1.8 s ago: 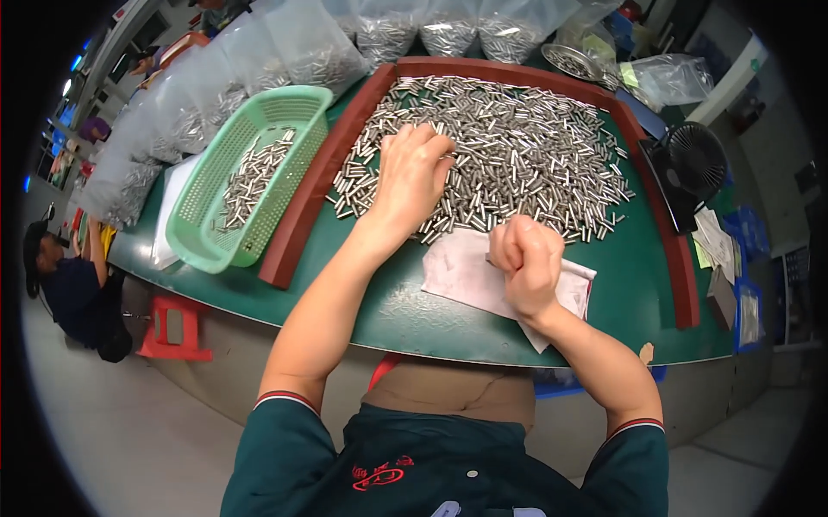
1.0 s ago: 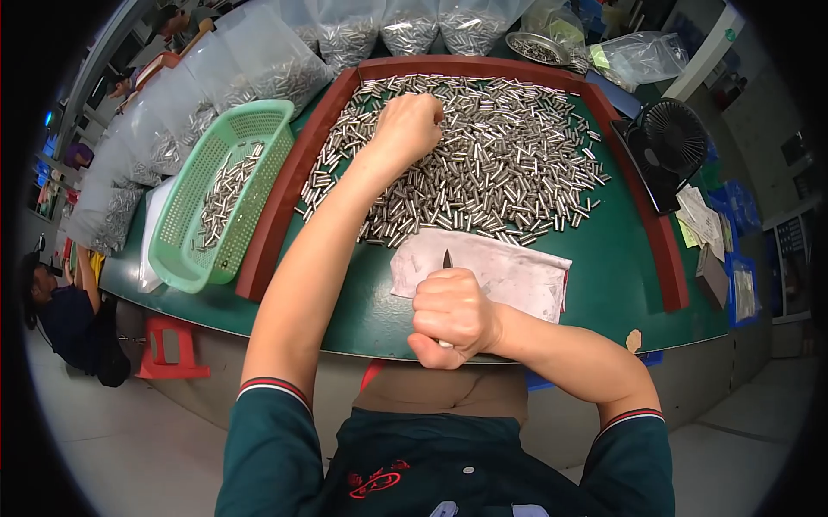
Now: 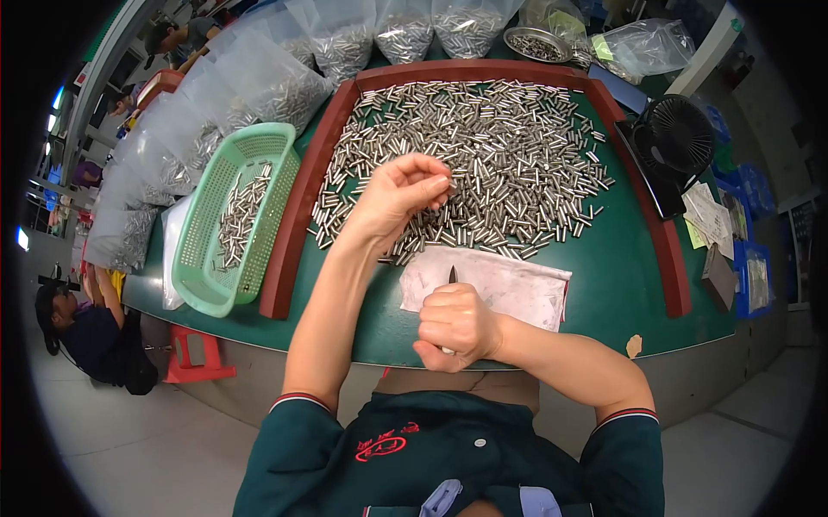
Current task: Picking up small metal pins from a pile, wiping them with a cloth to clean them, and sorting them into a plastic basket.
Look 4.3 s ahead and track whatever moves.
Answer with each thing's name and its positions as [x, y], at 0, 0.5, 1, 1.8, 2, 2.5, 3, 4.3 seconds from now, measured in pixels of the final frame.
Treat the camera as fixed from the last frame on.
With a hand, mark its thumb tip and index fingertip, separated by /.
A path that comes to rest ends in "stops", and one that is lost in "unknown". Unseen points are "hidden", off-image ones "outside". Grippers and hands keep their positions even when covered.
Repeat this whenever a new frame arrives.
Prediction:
pointed metal hand tool: [453, 277] [458, 273] [459, 268] [460, 267] [459, 269] [463, 264] hidden [475, 264]
small metal pin: [452, 182] [454, 196] [436, 191] hidden hidden hidden hidden hidden
small metal pin: hidden hidden hidden hidden [427, 165] [425, 163] [431, 180] [461, 267]
left hand: [440, 178]/[444, 171] [436, 193]/[450, 192] [425, 182]/[443, 192] [404, 160]/[420, 179] [422, 168]/[417, 170] [419, 161]/[419, 165] [422, 180]/[433, 173] [451, 275]/[443, 272]
right hand: [416, 343]/[443, 338] [421, 343]/[450, 337] [423, 337]/[451, 333] [423, 332]/[450, 329] [423, 333]/[449, 329] [425, 324]/[451, 324] unknown

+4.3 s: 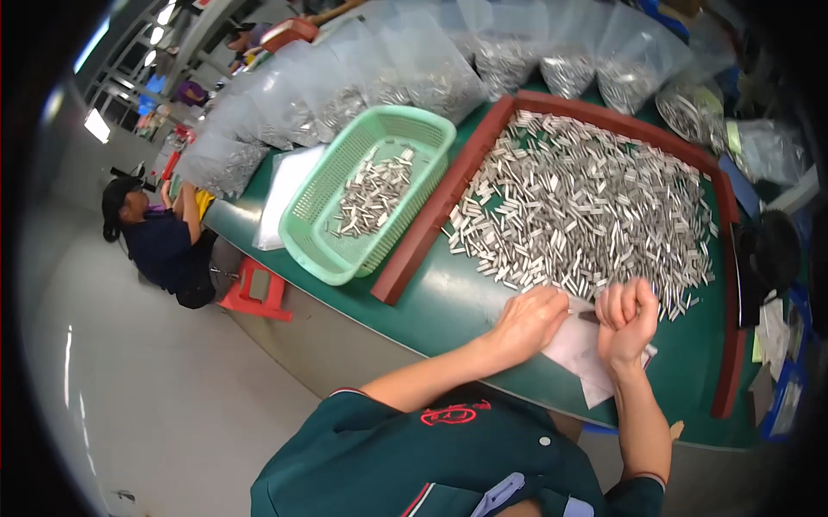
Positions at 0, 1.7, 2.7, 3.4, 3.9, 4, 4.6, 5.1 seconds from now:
small metal pin: [571, 311] [564, 310] [560, 293] hidden hidden hidden hidden hidden
small metal pin: hidden hidden hidden hidden [556, 217] [556, 213] [554, 230] [556, 244]
left hand: [560, 315]/[555, 311] [553, 312]/[553, 310] [551, 293]/[560, 288] [524, 233]/[533, 256] [549, 223]/[542, 219] [550, 218]/[547, 218] [540, 224]/[550, 223] [546, 238]/[560, 237]
right hand: [639, 277]/[629, 314] [633, 271]/[626, 309] [614, 282]/[606, 319] [618, 275]/[610, 313] unknown

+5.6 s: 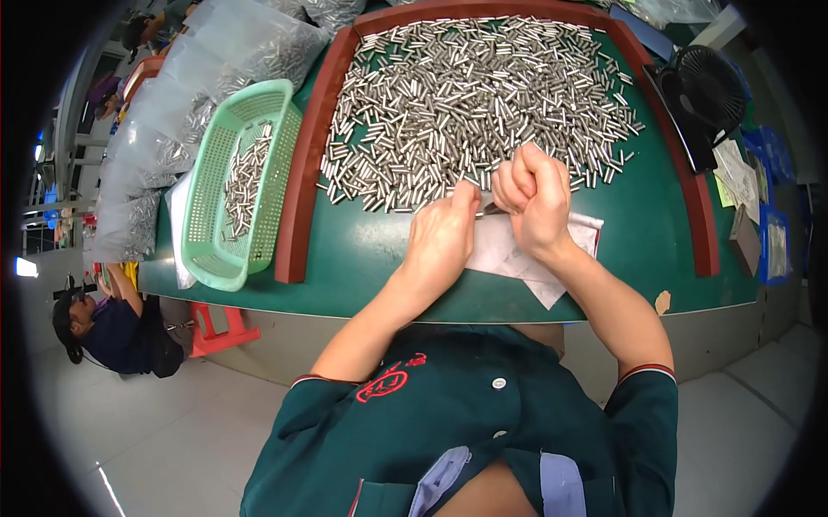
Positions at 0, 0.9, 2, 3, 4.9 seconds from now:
left hand: [473, 205]/[468, 200] [473, 218]/[467, 217] [474, 215]/[471, 212] [407, 137]/[402, 132] [396, 131]/[425, 128]

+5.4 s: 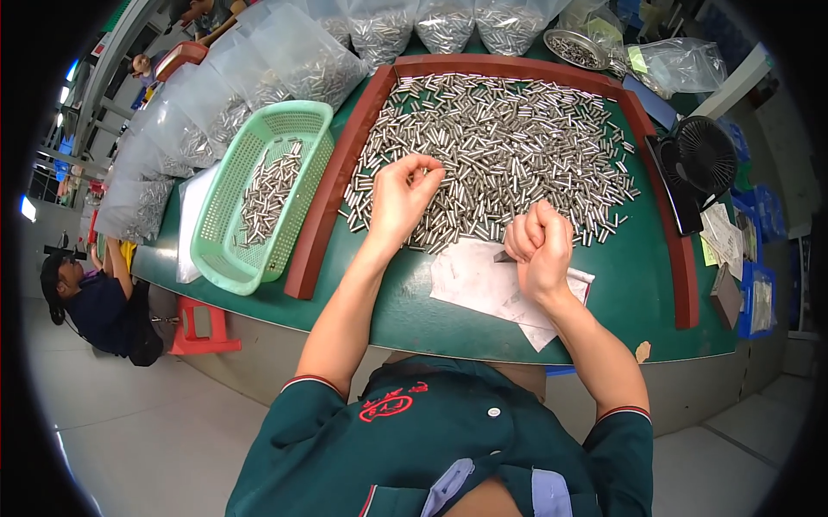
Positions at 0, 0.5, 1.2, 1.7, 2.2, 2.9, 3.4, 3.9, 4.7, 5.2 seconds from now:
small metal pin: hidden [446, 169] [486, 256] [484, 256] [485, 254] [472, 222] hidden hidden hidden hidden
left hand: [438, 172]/[435, 171] [439, 174]/[440, 166] [476, 255]/[472, 253] [474, 256]/[468, 253] [475, 253]/[469, 255] [462, 216]/[470, 218] [429, 160]/[439, 187] [450, 170]/[442, 170] [457, 175]/[470, 169] [464, 186]/[475, 175]
right hand: [539, 204]/[539, 244] [538, 205]/[538, 247] [550, 206]/[549, 242] [550, 210]/[545, 248] [534, 219]/[527, 258] [528, 214]/[528, 249] stops

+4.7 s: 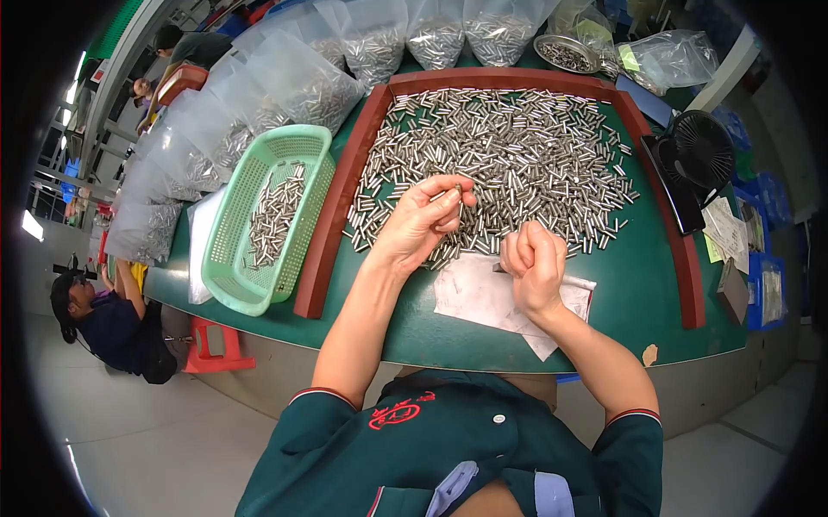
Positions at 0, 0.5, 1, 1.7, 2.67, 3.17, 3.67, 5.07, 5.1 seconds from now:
left hand: [453, 191]/[466, 184] [461, 202]/[471, 189] [454, 192]/[470, 187] [416, 170]/[427, 188] [463, 203]/[466, 192] [448, 189]/[457, 191] [454, 196]/[464, 194] [480, 184]/[478, 176] [480, 181]/[477, 175]

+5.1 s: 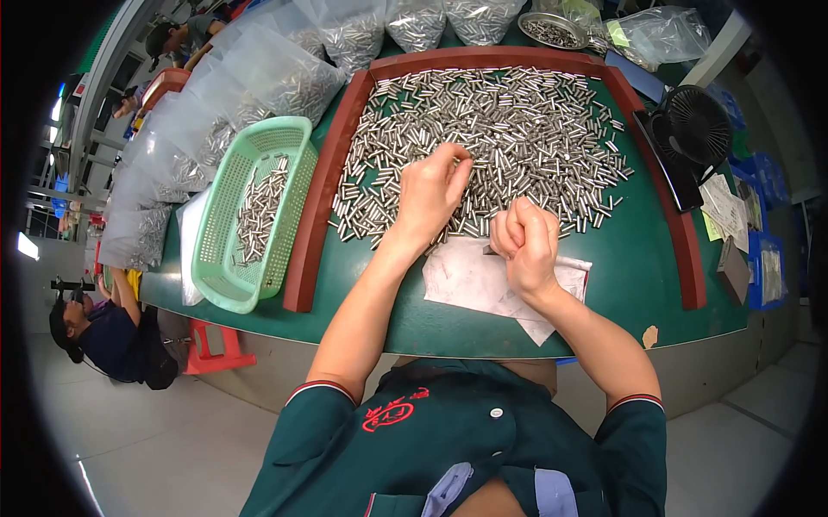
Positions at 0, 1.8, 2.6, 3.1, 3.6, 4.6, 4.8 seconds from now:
small metal pin: hidden hidden [464, 156] [452, 160] [449, 167] [477, 254] [475, 252]
left hand: [464, 163]/[461, 157] [431, 161]/[449, 181] [455, 162]/[454, 160] [436, 166]/[444, 157] [437, 168]/[452, 167] [466, 259]/[461, 255] [465, 256]/[460, 253]

